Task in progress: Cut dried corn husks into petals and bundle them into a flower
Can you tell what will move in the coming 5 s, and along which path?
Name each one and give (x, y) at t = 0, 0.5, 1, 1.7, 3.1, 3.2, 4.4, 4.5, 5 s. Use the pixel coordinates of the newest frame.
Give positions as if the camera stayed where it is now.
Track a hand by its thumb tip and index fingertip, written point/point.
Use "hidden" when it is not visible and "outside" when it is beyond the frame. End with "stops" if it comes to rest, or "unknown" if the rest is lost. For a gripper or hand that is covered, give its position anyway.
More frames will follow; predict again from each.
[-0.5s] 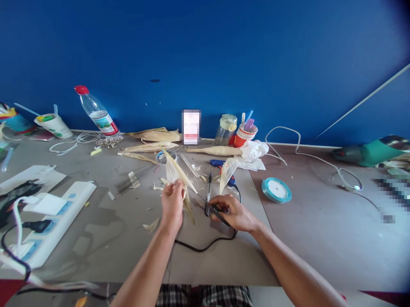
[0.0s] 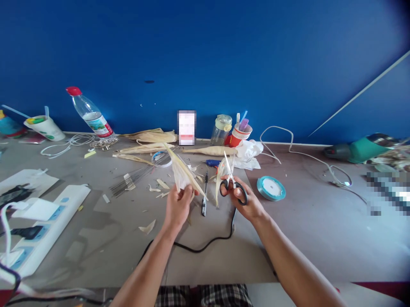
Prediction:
black-handled scissors: (231, 181) (228, 184) (238, 181) (246, 177) (226, 207) (226, 207) (214, 204) (214, 204) (206, 204)
pale dried corn husk: (183, 173) (218, 185) (223, 180) (203, 184) (192, 178) (192, 178) (189, 172) stops
left hand: (193, 186)/(194, 191) (219, 207)/(218, 206) (224, 210)/(217, 208) (210, 199)/(207, 201) (198, 190)/(199, 192) (198, 190)/(199, 192) (196, 188)/(193, 185) stops
right hand: (237, 189)/(223, 180) (218, 193)/(222, 182) (227, 187)/(232, 177) (242, 187)/(235, 177) (225, 216)/(222, 216) (225, 216)/(222, 216) (215, 206)/(213, 213) (215, 207)/(213, 213) (207, 209)/(203, 210)

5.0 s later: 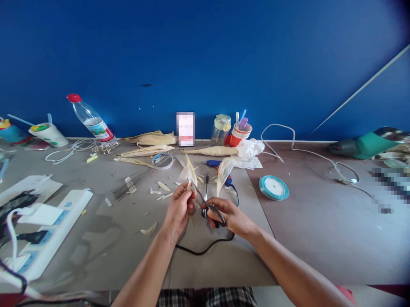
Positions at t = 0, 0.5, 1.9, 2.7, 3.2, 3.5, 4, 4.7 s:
black-handled scissors: (206, 206) (206, 209) (205, 212) (205, 213) (206, 214) (213, 212) (227, 182) (238, 179)
pale dried corn husk: (189, 173) (184, 175) (181, 178) (180, 180) (180, 180) (177, 180) (210, 190) (224, 184)
left hand: (194, 188)/(194, 188) (177, 178)/(186, 189) (188, 183)/(185, 193) (187, 183)/(184, 192) (186, 183)/(184, 193) (183, 182)/(182, 194) (214, 204)/(208, 215) (220, 206)/(218, 212)
right hand: (206, 211)/(204, 212) (206, 216)/(205, 219) (204, 220)/(205, 220) (205, 221)/(205, 219) (205, 221)/(205, 218) (214, 221)/(209, 216) (222, 193)/(219, 183) (229, 186)/(231, 179)

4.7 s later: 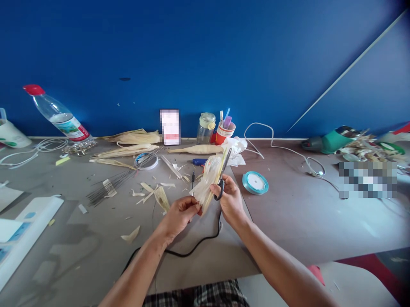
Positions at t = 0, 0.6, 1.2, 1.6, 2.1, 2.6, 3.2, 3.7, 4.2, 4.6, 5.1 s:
black-handled scissors: (221, 177) (222, 176) (206, 202) (212, 207) (208, 205) (204, 201) (199, 202) (197, 201) (196, 202) (196, 202) (206, 191)
pale dried corn husk: (208, 182) (208, 183) (195, 184) (192, 183) (189, 177) (188, 178) (187, 177) (186, 175) (183, 177) (182, 177) (183, 181)
left hand: (204, 205)/(202, 211) (201, 206)/(199, 210) (187, 195)/(187, 200) (183, 194)/(184, 197) (180, 190)/(182, 192) (178, 189)/(178, 192) (177, 188)/(176, 191) (175, 189)/(175, 190) (175, 188)/(172, 193) (175, 189)/(171, 193) (172, 185)/(171, 186)
right hand: (212, 185)/(215, 177) (214, 184)/(217, 176) (208, 214)/(200, 205) (216, 218)/(207, 213) (211, 213)/(206, 211) (207, 209)/(203, 207) (201, 207)/(195, 208) (199, 207)/(195, 207) (197, 208)/(195, 207) (196, 211)/(194, 208) (208, 197)/(199, 191)

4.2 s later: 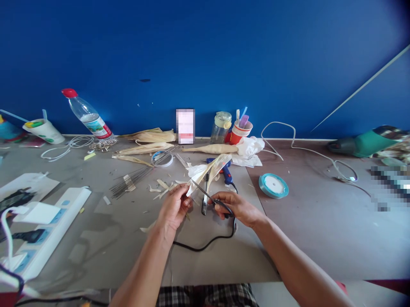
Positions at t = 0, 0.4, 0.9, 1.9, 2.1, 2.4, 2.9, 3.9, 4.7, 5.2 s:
black-handled scissors: (212, 200) (212, 200) (223, 191) (223, 186) (226, 183) (228, 181) (231, 180) (224, 192) (207, 201) (207, 200)
pale dried corn husk: (199, 175) (198, 175) (198, 179) (217, 177) stops
left hand: (191, 186)/(187, 190) (191, 187)/(187, 191) (189, 183)/(187, 183) (213, 202)/(211, 199) (211, 199)/(210, 198) (210, 197)/(212, 196) (209, 199)/(211, 199) (204, 191)/(204, 189) (197, 189)/(194, 192) (199, 190)/(196, 194)
right hand: (214, 207)/(211, 206) (213, 209)/(210, 206) (226, 196)/(215, 190) (218, 199)/(221, 184) (221, 196)/(224, 184) (224, 192)/(226, 182) (224, 191)/(229, 180) (218, 200)/(222, 185) (212, 212)/(207, 198) (211, 211)/(206, 199)

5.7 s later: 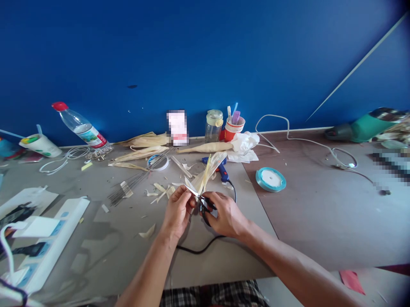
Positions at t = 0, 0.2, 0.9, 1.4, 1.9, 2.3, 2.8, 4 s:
black-handled scissors: (203, 201) (203, 202) (204, 203) (204, 203) (221, 181) (213, 190) (212, 195) (207, 206)
small corn husk petal: (191, 186) (191, 186) (191, 186) (191, 186) (189, 185) (196, 190) (206, 196) (196, 195)
left hand: (194, 191)/(191, 196) (193, 191)/(190, 196) (194, 190)/(191, 193) (193, 190)/(190, 193) (194, 192)/(193, 194) (198, 205)/(204, 202) (197, 203)/(205, 197) (196, 191)/(194, 197)
right hand: (208, 212)/(202, 201) (208, 212)/(202, 201) (207, 212)/(201, 202) (206, 212)/(202, 203) (218, 186)/(215, 182) (217, 200)/(209, 192) (208, 208)/(207, 190) (207, 212)/(204, 196)

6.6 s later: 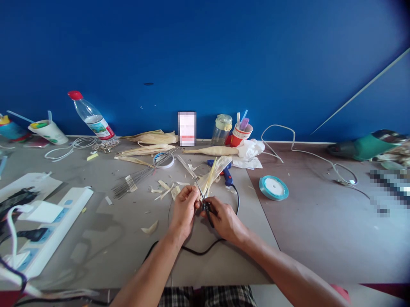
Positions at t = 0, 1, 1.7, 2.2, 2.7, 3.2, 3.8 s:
black-handled scissors: (205, 204) (225, 185) (227, 185) (226, 186) (223, 188) (221, 190) (224, 188)
left hand: (200, 189)/(197, 196) (211, 198)/(209, 197) (214, 198)/(211, 194) (216, 198)/(209, 201) (213, 196)/(208, 199) (215, 201)/(212, 204) (214, 198)/(210, 197)
right hand: (206, 213)/(204, 205) (219, 198)/(219, 182) (219, 193)/(224, 182) (217, 194)/(223, 184) (215, 195)/(222, 185) (213, 200)/(220, 182) (215, 196)/(223, 183)

